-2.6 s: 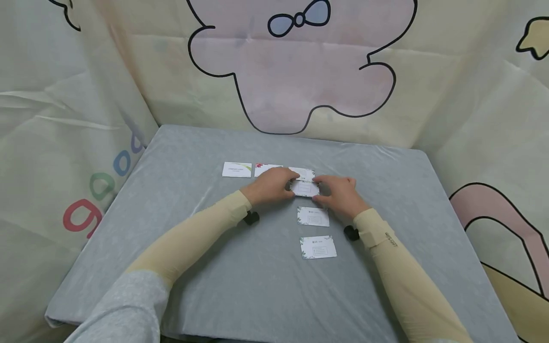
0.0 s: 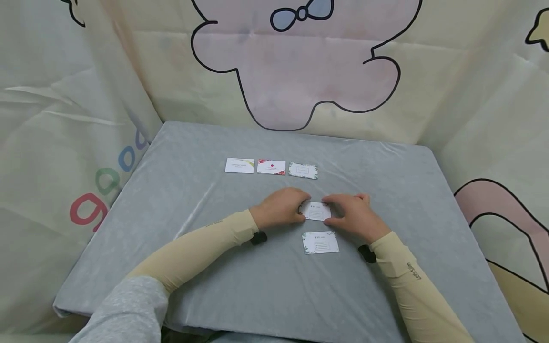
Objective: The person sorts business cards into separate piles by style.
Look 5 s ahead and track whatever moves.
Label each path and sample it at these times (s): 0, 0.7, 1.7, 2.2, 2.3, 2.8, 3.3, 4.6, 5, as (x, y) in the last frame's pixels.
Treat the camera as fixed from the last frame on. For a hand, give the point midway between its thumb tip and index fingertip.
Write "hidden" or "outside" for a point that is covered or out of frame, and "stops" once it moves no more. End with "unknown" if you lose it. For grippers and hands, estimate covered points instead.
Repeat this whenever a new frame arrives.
white business card with green leaf pattern: (316, 211) (302, 185) (305, 170) stops
white business card with green leaf pattern: (320, 242) (320, 242) (320, 242) (320, 242) (320, 242) (320, 242) (320, 242) (319, 237) (315, 227)
left hand: (311, 209) (299, 182) (300, 167) (301, 167) (301, 167) (301, 167) (303, 167) (312, 238) (309, 226)
right hand: (329, 213) (315, 186) (316, 170) (316, 170) (316, 170) (316, 171) (319, 171) (332, 239) (328, 229)

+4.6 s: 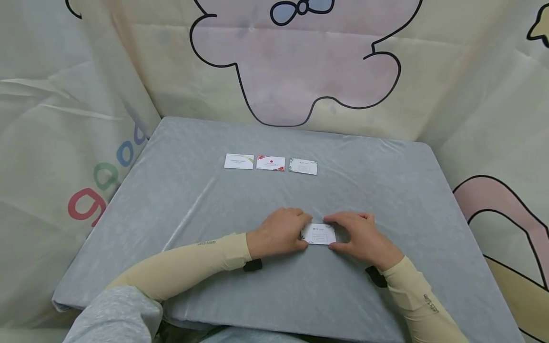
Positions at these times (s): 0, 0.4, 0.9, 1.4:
white business card with green leaf pattern: (318, 233) (315, 223) (306, 188) (305, 167)
left hand: (312, 234) (308, 223) (300, 185) (299, 164)
right hand: (332, 235) (328, 225) (318, 188) (317, 166)

